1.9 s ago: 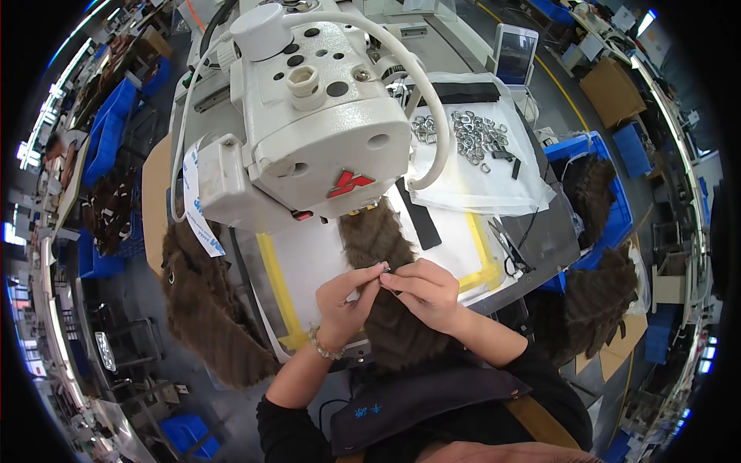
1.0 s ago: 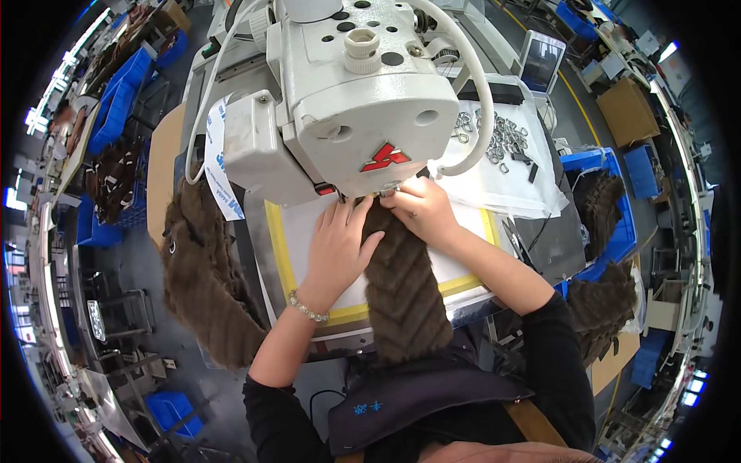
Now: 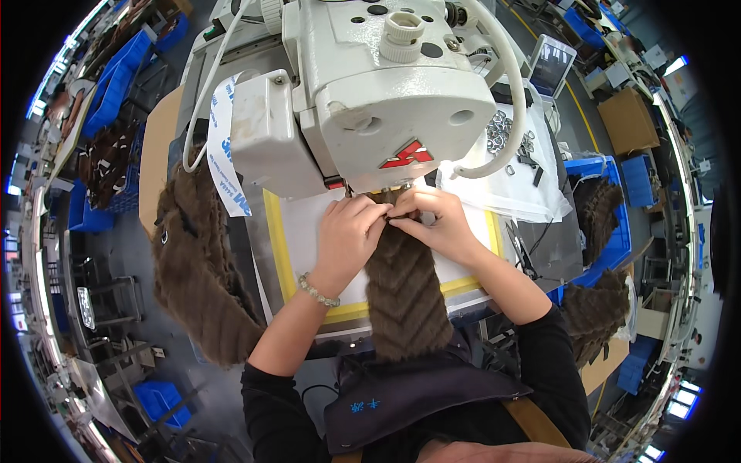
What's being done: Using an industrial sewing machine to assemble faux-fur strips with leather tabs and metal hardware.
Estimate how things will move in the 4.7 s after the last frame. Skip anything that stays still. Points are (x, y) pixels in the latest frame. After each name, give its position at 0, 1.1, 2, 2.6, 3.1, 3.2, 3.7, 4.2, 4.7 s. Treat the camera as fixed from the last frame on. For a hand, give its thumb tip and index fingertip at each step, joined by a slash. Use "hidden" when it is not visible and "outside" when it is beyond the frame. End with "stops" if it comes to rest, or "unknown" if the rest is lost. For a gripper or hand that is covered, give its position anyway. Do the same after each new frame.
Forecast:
metal D-ring with leather tab: (388, 216) (395, 192) (386, 198) (385, 201) (386, 197) (387, 198) (384, 195) hidden hidden
left hand: (383, 216)/(383, 210) (380, 211)/(383, 189) (371, 215)/(378, 192) (370, 210)/(375, 195) (369, 209)/(375, 192) (369, 208)/(377, 190) (371, 206)/(378, 191) (370, 211)/(380, 192) (379, 209)/(375, 208)
right hand: (397, 219)/(394, 210) (406, 194)/(405, 188) (394, 199)/(391, 191) (397, 212)/(396, 201) (397, 201)/(396, 192) (394, 199)/(394, 189) (397, 201)/(393, 192) (404, 219)/(390, 193) (402, 236)/(394, 200)

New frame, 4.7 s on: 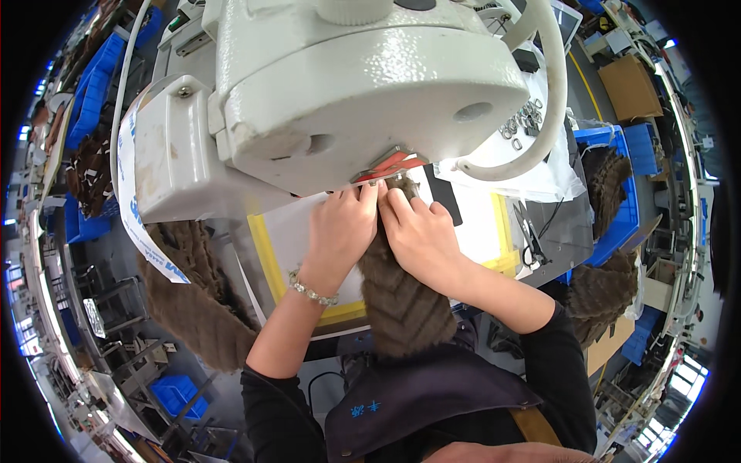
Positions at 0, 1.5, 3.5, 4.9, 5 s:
brown faux-fur strip: (399, 287) (402, 273) stops
left hand: (370, 194)/(366, 193) (375, 199)/(368, 181) (373, 198)/(375, 189) (364, 231)/(365, 198) (360, 260)/(334, 205)
right hand: (398, 222)/(386, 184) (402, 195)/(392, 172) (404, 176)/(394, 170) (456, 282)/(421, 241) (458, 286)/(441, 226)

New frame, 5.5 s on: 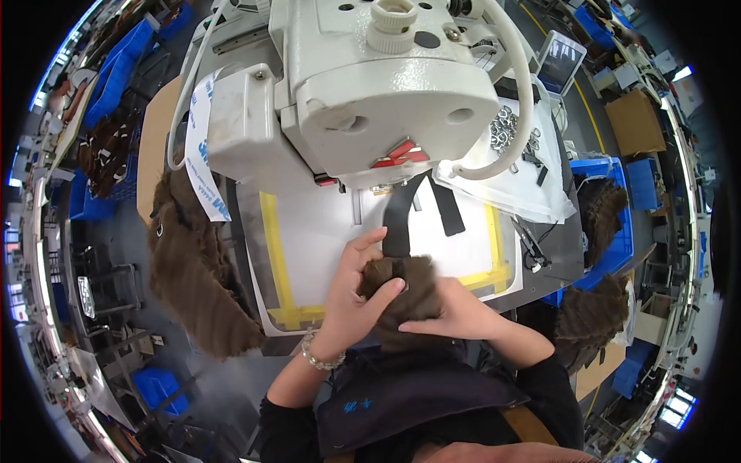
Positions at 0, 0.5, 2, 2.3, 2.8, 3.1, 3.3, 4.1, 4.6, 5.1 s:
brown faux-fur strip: (408, 296) (405, 322) (598, 313) stops
metal D-ring with leather tab: (401, 279) (405, 298) hidden hidden hidden hidden hidden hidden hidden hidden
left hand: (404, 291)/(386, 237) (385, 286)/(357, 239) (440, 221)/(445, 217) (435, 217)/(445, 204) (449, 235)/(442, 219) (448, 235)/(443, 221) (447, 235)/(443, 221) (435, 223)/(443, 209) (447, 225)/(441, 211) (443, 223)/(441, 209)
right hand: (405, 316)/(402, 287) (410, 274)/(413, 277) (655, 283)/(668, 279) (467, 243)/(470, 216) (453, 229)/(458, 224) (456, 228)/(459, 224) (456, 227)/(460, 222) (452, 227)/(453, 210) (451, 225)/(450, 218) unknown

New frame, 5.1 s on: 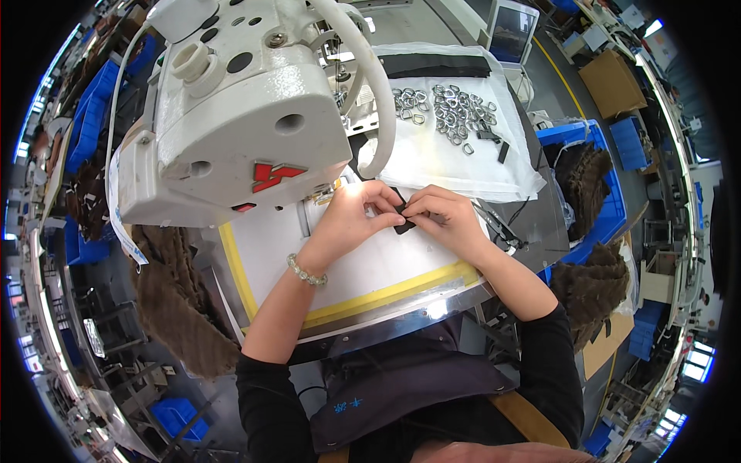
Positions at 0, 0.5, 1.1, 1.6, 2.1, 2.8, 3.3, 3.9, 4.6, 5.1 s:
black fabric strip: (402, 213) (402, 212) (371, 188) (362, 213) (354, 210) (346, 219) (337, 225) (345, 233) (339, 235) (338, 226)
left hand: (400, 220)/(396, 206) (396, 215)/(400, 205) (370, 222)/(376, 212) (358, 263)/(369, 255) (347, 263)/(355, 255) (353, 267)/(359, 258) (352, 271)/(360, 260) (362, 297)/(363, 297) (362, 292)/(353, 283) (354, 247)/(347, 214)

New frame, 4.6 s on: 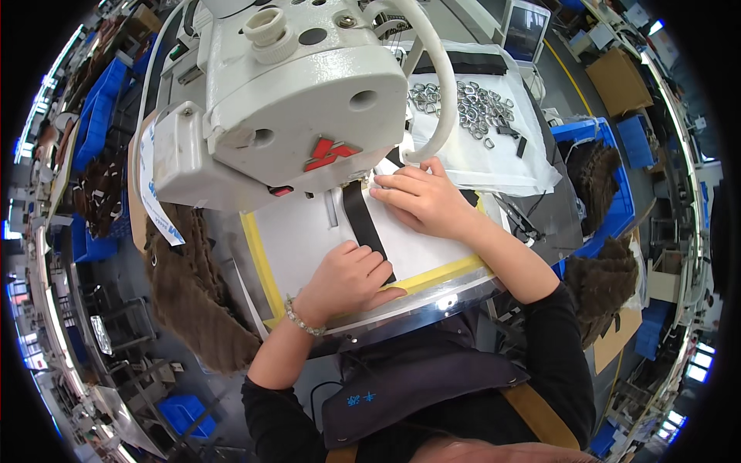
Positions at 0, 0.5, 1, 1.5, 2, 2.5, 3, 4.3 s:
black fabric strip: (364, 226) (363, 217) (362, 219) (366, 215) (362, 202) (361, 199) (357, 192) (357, 185)
left hand: (387, 283)/(377, 274) (378, 238)/(372, 205) (389, 243)/(381, 204) (385, 240)/(374, 209) (385, 252)/(382, 219) (389, 255)/(383, 220) (391, 249)/(379, 207) (393, 245)/(379, 200)
right hand: (393, 208)/(378, 194) (413, 185)/(399, 165) (408, 189)/(397, 164) (409, 190)/(399, 164) (406, 193)/(400, 176) (403, 198)/(395, 179) (407, 194)/(400, 175) (455, 239)/(453, 204)

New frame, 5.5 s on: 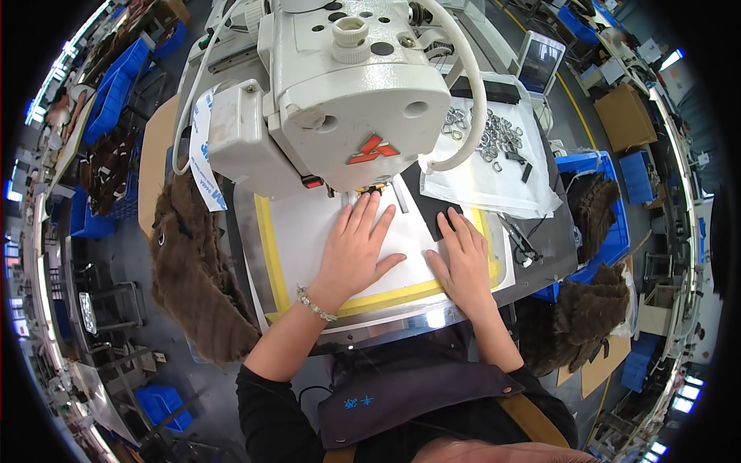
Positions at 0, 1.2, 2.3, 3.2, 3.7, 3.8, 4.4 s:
brown faux-fur strip: hidden hidden (596, 210) (596, 210) (601, 212) (599, 210) (623, 208)
left hand: (402, 254)/(391, 207) (402, 255)/(392, 207) (396, 268)/(403, 252) (378, 260)/(384, 253) (377, 258)/(385, 252) (374, 259)/(383, 252) (380, 264)/(390, 257)
right hand: (429, 254)/(443, 216) (429, 255)/(441, 217) (677, 282)/(676, 265) (545, 234)/(549, 232) (583, 212)/(590, 221) (584, 213)/(586, 221) (643, 217)/(647, 213)

